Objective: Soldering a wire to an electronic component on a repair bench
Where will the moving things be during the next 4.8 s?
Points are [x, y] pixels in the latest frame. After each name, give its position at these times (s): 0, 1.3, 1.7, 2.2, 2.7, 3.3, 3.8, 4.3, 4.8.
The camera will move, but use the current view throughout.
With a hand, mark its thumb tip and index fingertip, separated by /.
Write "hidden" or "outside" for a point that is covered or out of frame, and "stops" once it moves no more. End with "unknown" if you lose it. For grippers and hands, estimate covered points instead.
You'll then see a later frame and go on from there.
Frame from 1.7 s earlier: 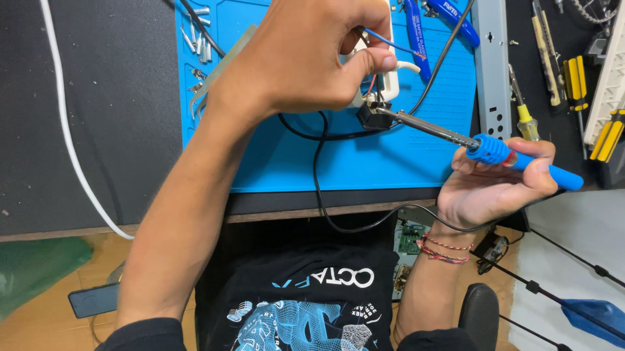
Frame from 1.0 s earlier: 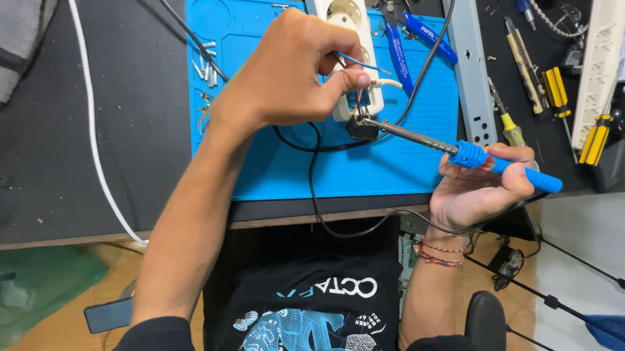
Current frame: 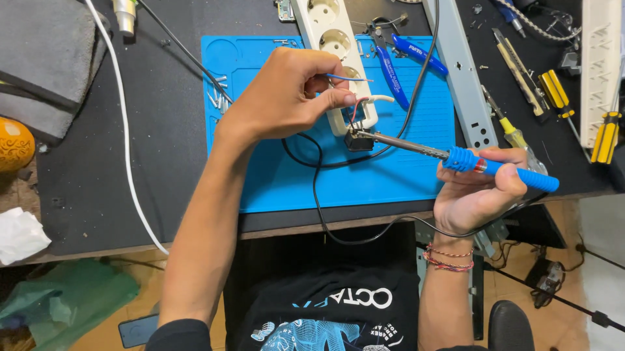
blue and black wires: [332, 79] [320, 71] [324, 78] [326, 77] [327, 78] [327, 79] [326, 78] [325, 77] [323, 74]
left hand: [357, 98]/[336, 102] [348, 95]/[319, 96] [354, 102]/[315, 100] [349, 92]/[318, 100] [350, 92]/[317, 99] [350, 93]/[317, 100] [351, 90]/[316, 99] [352, 88]/[316, 99] [351, 84]/[321, 98]

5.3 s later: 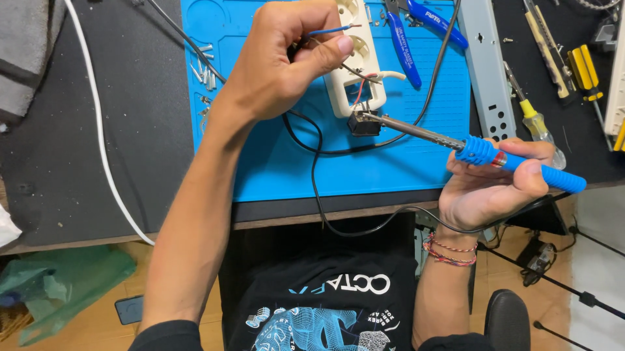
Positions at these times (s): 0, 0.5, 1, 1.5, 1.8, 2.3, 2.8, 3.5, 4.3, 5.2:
blue and black wires: [314, 35] [323, 25] [326, 27] [335, 38] [333, 35] [336, 40] [340, 46] [335, 41] [335, 44] [336, 48]
left hand: [352, 41]/[316, 61] [348, 50]/[346, 48] [352, 45]/[345, 52] [364, 53]/[347, 59] [363, 53]/[345, 55] [366, 55]/[346, 57] [371, 63]/[350, 63] [366, 57]/[344, 59] [364, 60]/[347, 62] [368, 66]/[347, 66]

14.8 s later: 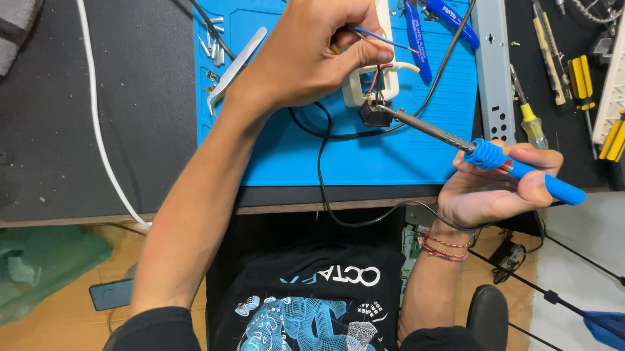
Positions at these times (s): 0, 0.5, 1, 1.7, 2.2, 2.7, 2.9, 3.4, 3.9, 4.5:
left hand: [392, 50]/[369, 56] [388, 43]/[360, 48] [391, 45]/[346, 52] [389, 44]/[338, 51] [388, 46]/[350, 55] [387, 47]/[358, 55] [388, 47]/[351, 56] [388, 46]/[357, 55] [387, 48]/[358, 56] [388, 50]/[350, 57]

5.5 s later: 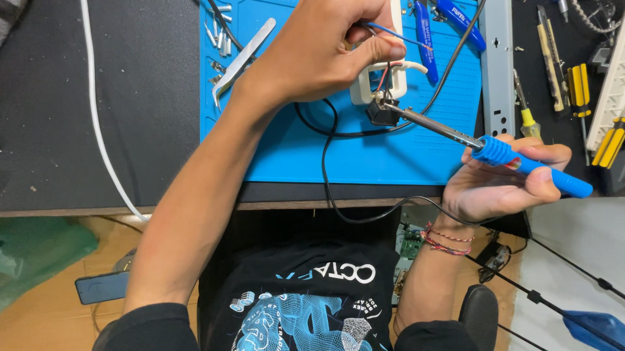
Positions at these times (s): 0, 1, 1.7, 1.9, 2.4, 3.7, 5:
left hand: [403, 49]/[366, 53] [403, 50]/[369, 51] [403, 49]/[364, 49] [404, 47]/[375, 50] [403, 47]/[367, 52] [405, 52]/[370, 53] [402, 47]/[386, 45]

